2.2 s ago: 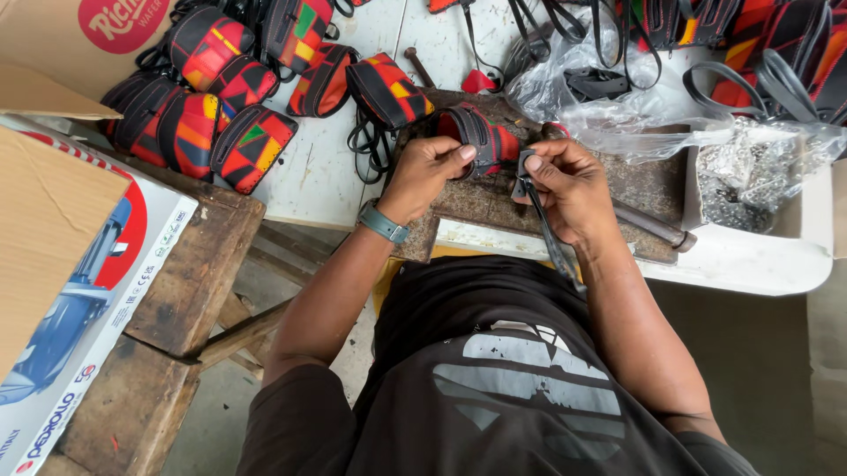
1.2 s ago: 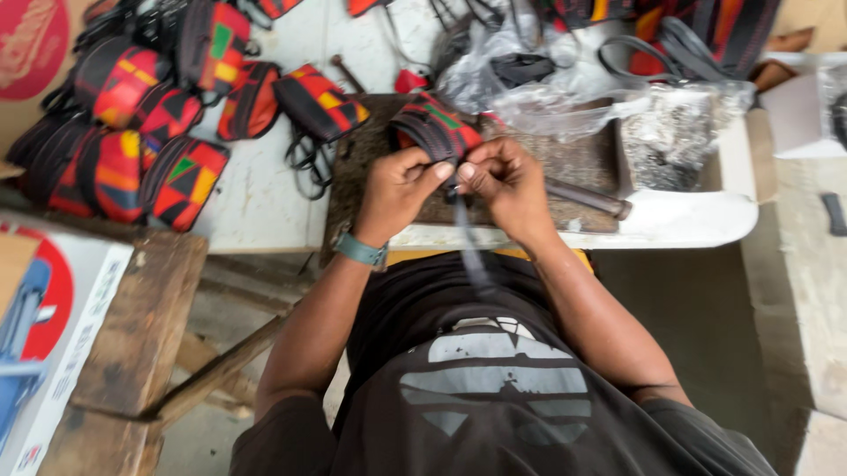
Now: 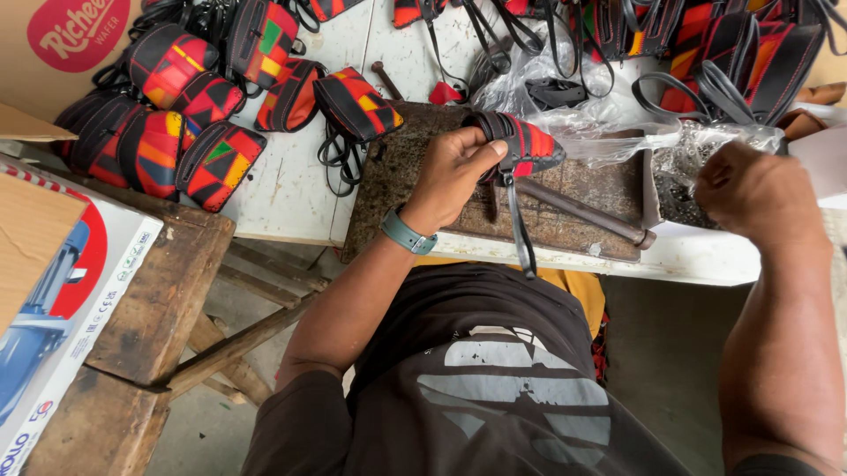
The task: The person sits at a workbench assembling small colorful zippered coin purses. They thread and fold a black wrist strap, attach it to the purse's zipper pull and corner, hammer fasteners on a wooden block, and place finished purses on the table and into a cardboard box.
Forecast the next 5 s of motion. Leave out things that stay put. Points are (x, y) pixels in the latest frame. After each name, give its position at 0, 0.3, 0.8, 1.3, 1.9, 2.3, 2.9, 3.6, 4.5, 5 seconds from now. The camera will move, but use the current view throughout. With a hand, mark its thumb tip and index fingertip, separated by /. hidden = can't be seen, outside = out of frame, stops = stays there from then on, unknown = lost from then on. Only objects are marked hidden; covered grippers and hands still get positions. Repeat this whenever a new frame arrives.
colorful zippered coin purse: (519, 143) (518, 133) (522, 125) (522, 125) (526, 174) (523, 175) (525, 179) (524, 176) (517, 184) (523, 169)
black wrist strap: (520, 230) (519, 227) (535, 227) (544, 222) (551, 259) (512, 245) (590, 77) (551, 99) (579, 82) (541, 76)
left hand: (502, 147)/(507, 151) (517, 153)/(505, 167) (529, 167)/(517, 181) (544, 180)/(538, 175) (518, 176)/(522, 184) (481, 150)/(497, 144) (517, 173)/(522, 168) (522, 172)/(529, 168) (515, 189)/(513, 185) (501, 163)/(494, 163)
right hand: (703, 175)/(714, 177) (662, 172)/(668, 172) (545, 178)/(590, 161) (553, 181)/(611, 162) (556, 189)/(572, 136) (515, 221)/(532, 195) (559, 123)/(594, 127) (549, 173)/(562, 168) (537, 189)/(544, 186) (696, 183)/(694, 186)

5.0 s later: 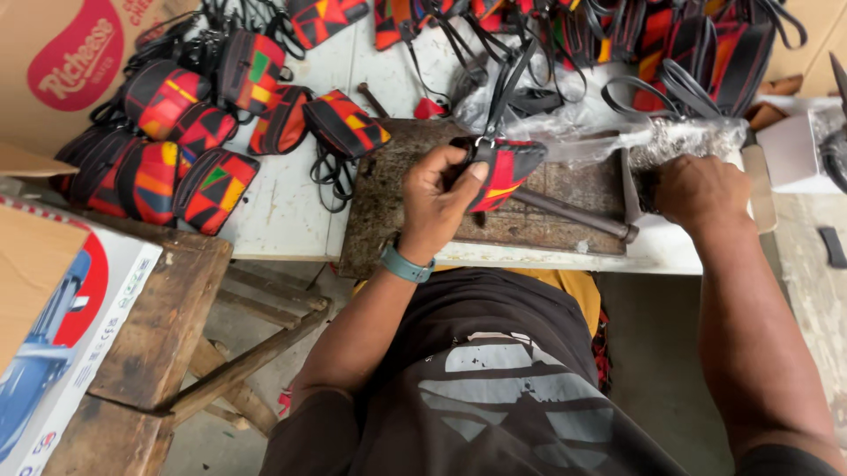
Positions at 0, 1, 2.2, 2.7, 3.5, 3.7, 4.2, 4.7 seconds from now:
colorful zippered coin purse: (500, 172) (508, 158) (514, 143) (501, 166) (461, 278) (432, 261) (408, 294) (399, 302)
black wrist strap: (510, 85) (502, 69) (496, 74) (518, 89) (508, 228) (502, 220) (475, 260) (471, 275)
left hand: (479, 167)/(472, 168) (487, 153)/(482, 162) (522, 174)/(517, 159) (513, 199)/(514, 186) (465, 236)/(467, 242) (423, 149)/(401, 155) (378, 75)/(367, 74) unknown
right hand: (672, 180)/(672, 183) (645, 171)/(649, 166) (542, 174)/(587, 157) (526, 186)/(572, 130) (493, 301)/(496, 261) (461, 282)/(472, 264) (437, 321)/(442, 302) (433, 330)/(439, 314)

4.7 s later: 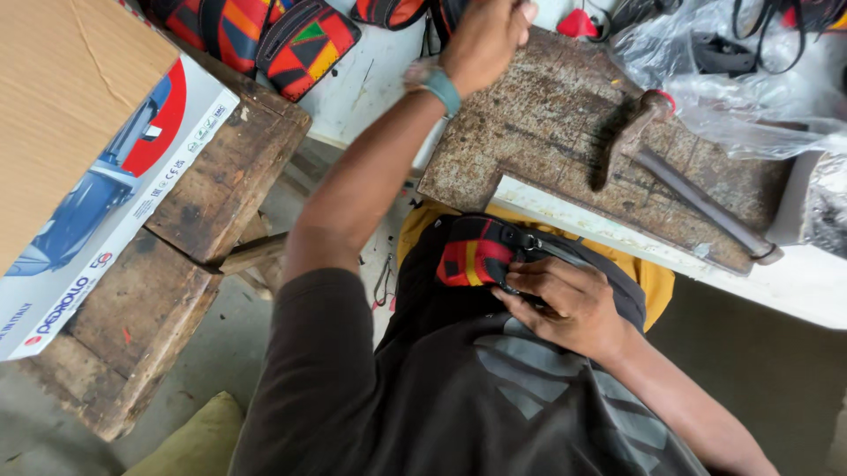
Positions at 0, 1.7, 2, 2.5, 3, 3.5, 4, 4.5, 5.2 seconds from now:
colorful zippered coin purse: (476, 254) (467, 236) (480, 239) (491, 243) (493, 240) (492, 234) (495, 236) (485, 240) (489, 249)
black wrist strap: (569, 253) (547, 234) (550, 235) (556, 237) (557, 233) (560, 230) (558, 230) (547, 231) (501, 157)
hammer: (678, 182) (678, 182) (678, 182) (678, 182) outside outside (703, 149) (689, 184) (689, 184)
metal punch rod: hidden hidden (480, 194) (490, 209) (487, 208) (487, 201) (481, 194) (463, 185) (493, 203)
right hand: (503, 295)/(518, 282) (505, 268)/(506, 255) (507, 267)/(496, 244) (598, 232)/(619, 198) (738, 149)/(757, 134) (716, 168)/(715, 163) (686, 165)/(696, 123) (560, 250)/(559, 218) (527, 285)/(533, 238)

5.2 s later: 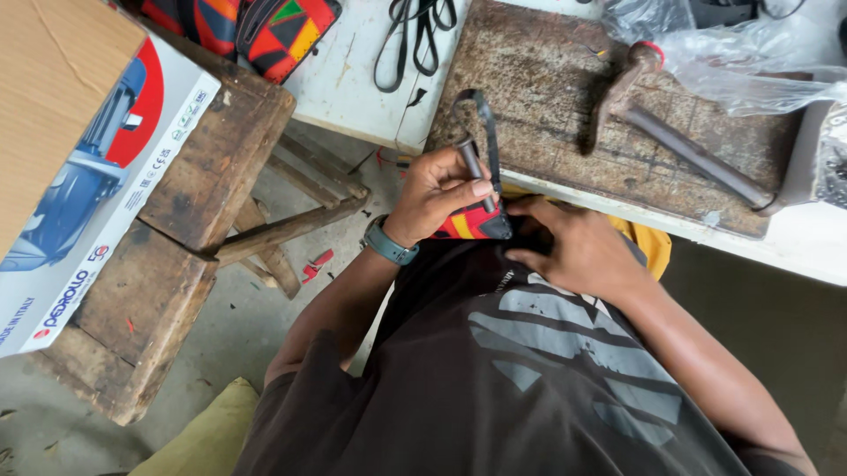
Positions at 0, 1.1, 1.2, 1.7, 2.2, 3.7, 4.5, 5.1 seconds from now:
colorful zippered coin purse: (474, 221) (474, 199) (472, 199) (463, 206) (469, 215) (465, 196) (454, 229) (722, 59)
black wrist strap: (482, 126) (369, 183) (370, 179) (369, 164) (368, 191) (364, 178) (511, 153) (660, 127)
hammer: (675, 143) (675, 143) (675, 143) (675, 143) (675, 143) (644, 121) (651, 150) (651, 150)
metal punch rod: (476, 175) (465, 163) (475, 165) (451, 156) (468, 173) (447, 150) (447, 118) (527, 26)
left hand: (484, 187)/(483, 179) (476, 179)/(474, 162) (477, 180)/(475, 162) (467, 172)/(466, 161) (475, 188)/(477, 171) (457, 158)/(455, 150) (455, 122)/(457, 122) (514, 51)/(503, 39)
right hand: (514, 255)/(518, 208) (473, 240)/(459, 212) (472, 244)/(461, 211) (474, 249)/(452, 217) (486, 248)/(473, 210) (648, 150)/(652, 108) (502, 245)/(480, 230) (750, 118)/(789, 118)

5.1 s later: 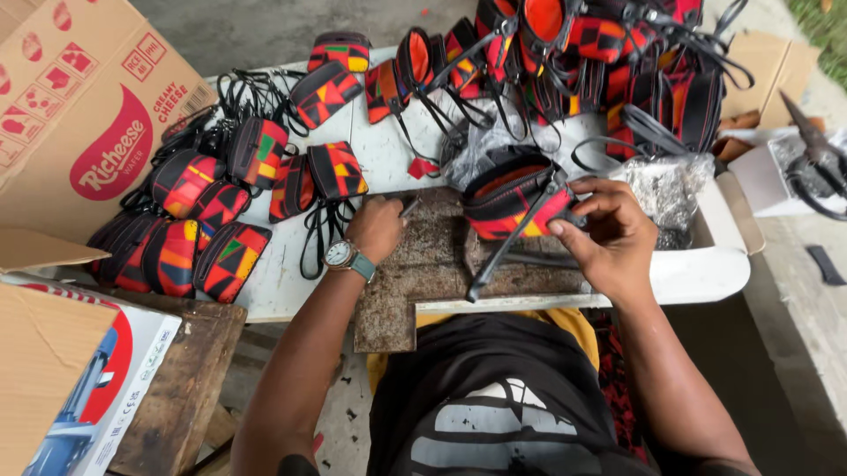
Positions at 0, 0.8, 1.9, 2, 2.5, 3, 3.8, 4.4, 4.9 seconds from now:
colorful zippered coin purse: (516, 198) (475, 216) (801, 29) (753, 26) outside (476, 38) hidden hidden hidden
black wrist strap: (506, 247) hidden (769, 128) (729, 127) (468, 55) hidden hidden hidden hidden
colorful zippered coin purse: (337, 171) (337, 171) (337, 171) (337, 171) (337, 171) (337, 171) (351, 143) (468, 202) (429, 211)
left hand: (406, 221)/(396, 216) (460, 219)/(449, 194) (442, 267)/(435, 248) (444, 274)/(438, 255) (449, 268)/(445, 261) (456, 272)/(451, 261) (352, 160)/(346, 159) (417, 214)/(399, 188) (422, 222)/(396, 187)
right hand: (553, 225)/(575, 218) (550, 238)/(542, 190) outside/(806, 45) (823, 33)/(766, 46) outside (457, 76)/(461, 57) (503, 228)/(505, 216) (494, 216)/(503, 176) (490, 247)/(493, 211)

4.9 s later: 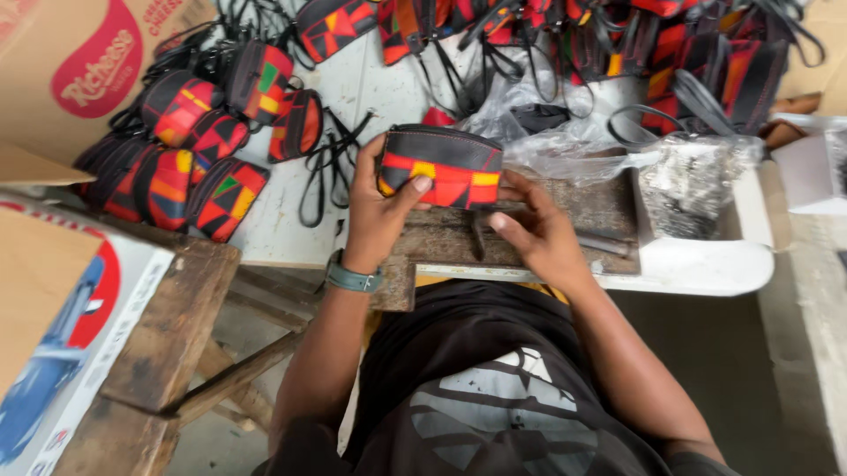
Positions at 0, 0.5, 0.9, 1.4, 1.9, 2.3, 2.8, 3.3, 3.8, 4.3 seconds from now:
colorful zippered coin purse: (442, 168) (409, 264) (434, 216) stops
black wrist strap: hidden hidden hidden hidden (412, 177) (441, 200) (471, 198) (518, 223) (502, 229) (502, 239)
small black leather tab: hidden hidden hidden hidden (539, 94) (526, 129) (534, 166) (552, 158) (544, 188) (545, 203)
left hand: (432, 179)/(407, 136) (403, 237)/(401, 201) (388, 165)/(370, 155) (341, 100)/(334, 92) (411, 131)/(418, 108) (451, 153)/(456, 139) (484, 160)/(474, 148) (536, 192)/(528, 182) (500, 183)/(504, 170) (512, 199)/(526, 186)
right hand: (501, 214)/(509, 175) (496, 252)/(497, 211) (527, 227)/(508, 209) (558, 157)/(557, 151) (530, 99)/(540, 87) (531, 136)/(534, 123) (530, 176)/(547, 158) (558, 164)/(575, 153) (528, 200)/(541, 178) (545, 214)/(550, 199)

